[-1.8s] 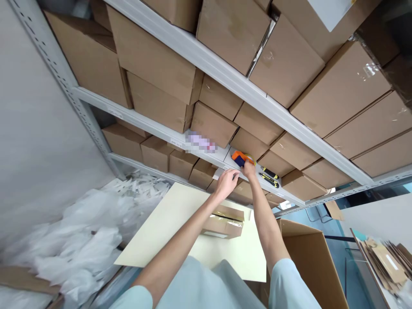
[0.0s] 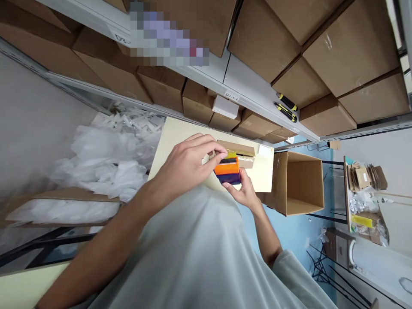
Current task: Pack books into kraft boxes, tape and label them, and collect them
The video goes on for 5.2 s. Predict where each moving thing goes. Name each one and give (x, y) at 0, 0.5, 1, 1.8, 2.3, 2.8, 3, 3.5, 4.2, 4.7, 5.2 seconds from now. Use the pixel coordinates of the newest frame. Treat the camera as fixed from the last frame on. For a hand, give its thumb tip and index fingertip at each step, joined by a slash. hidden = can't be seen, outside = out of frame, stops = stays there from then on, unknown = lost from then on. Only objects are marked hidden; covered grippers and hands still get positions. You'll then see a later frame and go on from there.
small kraft box: (238, 155) (238, 155) (238, 155) (238, 155) (238, 155) (244, 152) (244, 152) (238, 152) (229, 156) (217, 154) (217, 154)
orange and blue tape dispenser: (228, 169) (229, 174) (239, 154) (230, 151) (232, 153) (251, 154) (273, 156) (269, 159) (259, 162) (259, 92) (250, 84)
left hand: (226, 155)/(223, 157) (220, 149)/(219, 153) (208, 148)/(207, 150) (211, 152)/(207, 148) (216, 149)/(215, 149) (216, 150)/(213, 150) (216, 150)/(214, 150) (216, 150)/(213, 149) (215, 149)/(211, 150) (265, 117)/(269, 102) (219, 147)/(213, 139)
right hand: (221, 184)/(228, 172) (229, 186)/(232, 179) (237, 157)/(246, 158) (226, 153)/(236, 154) (229, 155)/(239, 155) (248, 157)/(254, 157) (270, 158)/(275, 160) (268, 162)/(272, 162) (259, 161)/(262, 165) (264, 103)/(261, 99) (255, 126)/(260, 113)

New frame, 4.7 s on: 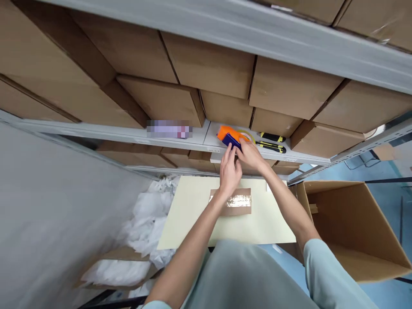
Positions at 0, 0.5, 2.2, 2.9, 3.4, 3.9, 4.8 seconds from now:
orange and blue tape dispenser: (233, 139) (228, 134) (228, 134) (227, 133) (233, 213) (246, 231) (252, 241)
left hand: (238, 161)/(239, 146) (213, 197)/(209, 189) (182, 208)/(188, 201) (180, 196)/(189, 188) (233, 232)/(232, 225) (238, 243)/(233, 234) (241, 257)/(243, 253)
right hand: (237, 148)/(236, 144) (240, 168)/(245, 154) unknown

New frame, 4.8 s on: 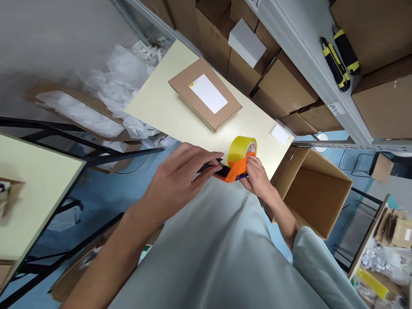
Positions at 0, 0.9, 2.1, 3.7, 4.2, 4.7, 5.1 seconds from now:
small kraft box: (205, 94) (205, 94) hidden (203, 114) (204, 117) (205, 118) (186, 113)
orange and blue tape dispenser: (237, 160) (245, 150) (239, 154) (210, 142) (213, 161) (246, 129) (216, 145)
left hand: (218, 164)/(223, 164) (198, 132)/(199, 134) unknown
right hand: (235, 175)/(234, 171) (235, 156)/(241, 154) (229, 158)/(233, 156) (222, 141)/(218, 142) (218, 168)/(215, 161) (247, 135)/(249, 133) (222, 150)/(219, 147)

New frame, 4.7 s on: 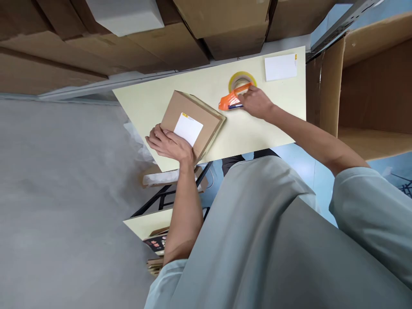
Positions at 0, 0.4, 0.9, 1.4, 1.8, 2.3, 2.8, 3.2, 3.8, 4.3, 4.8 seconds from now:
small kraft box: (192, 128) (174, 142) (177, 142) (176, 141) (172, 141) (147, 154) (147, 154) (168, 139) (167, 141) (169, 144) (188, 132)
orange and blue tape dispenser: (237, 94) (226, 136) (246, 139) (225, 101) (212, 102) hidden hidden hidden hidden hidden hidden
left hand: (165, 133)/(159, 125) (182, 127)/(183, 123) (212, 142)/(211, 137) stops
right hand: (241, 104)/(242, 98) (232, 140)/(228, 138) (251, 143)/(243, 140) (224, 110)/(227, 107) (210, 118)/(212, 115) unknown

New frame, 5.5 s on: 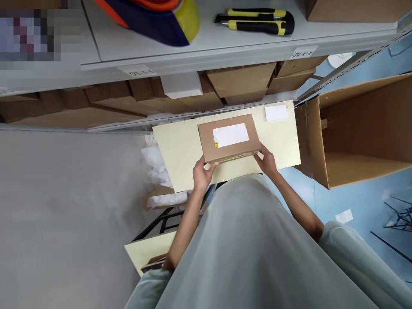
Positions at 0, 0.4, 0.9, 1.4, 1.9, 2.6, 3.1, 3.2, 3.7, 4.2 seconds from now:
small kraft box: (229, 139) (239, 134) (239, 138) stops
white label with yellow corner: (277, 112) (277, 112) (277, 112) (274, 113) (281, 109) (293, 112) (318, 118) (310, 120) (259, 158) (219, 181)
left hand: (218, 162)/(212, 156) (226, 156)/(220, 152) (251, 131)/(245, 116) (267, 119)/(266, 118) (280, 120)/(279, 114) (276, 119)/(279, 110) (291, 119)/(289, 110) (298, 114)/(295, 115) (260, 161)/(253, 163) (199, 189)/(206, 184)
right hand: (251, 151)/(253, 139) (265, 146)/(261, 137) (285, 119)/(283, 116) (286, 117)/(282, 115) (284, 107)/(283, 107) (303, 112)/(299, 115) (319, 122)/(310, 127) (308, 126)/(302, 128) (266, 161)/(262, 153) (234, 185)/(232, 173)

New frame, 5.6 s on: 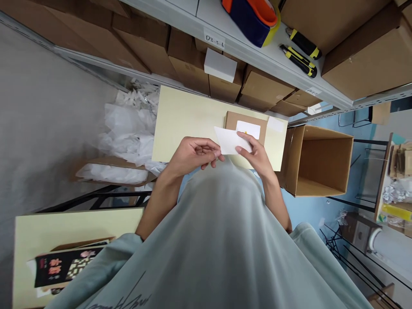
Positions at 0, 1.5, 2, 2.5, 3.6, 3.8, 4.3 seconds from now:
white label with yellow corner: (232, 142) (231, 144) (229, 136) (248, 138) (254, 148) (254, 149) (248, 131)
left hand: (224, 154)/(218, 156) (159, 95)/(162, 99) (222, 126)/(219, 132) (245, 138)/(239, 140) (242, 139)/(239, 138) (241, 140)/(238, 140) (235, 129)/(235, 130)
right hand: (235, 146)/(235, 135) (242, 149)/(240, 151) (236, 158)/(231, 157) (257, 143)/(253, 145) (267, 152)/(266, 155) (267, 151)/(267, 154) (259, 133)/(260, 135)

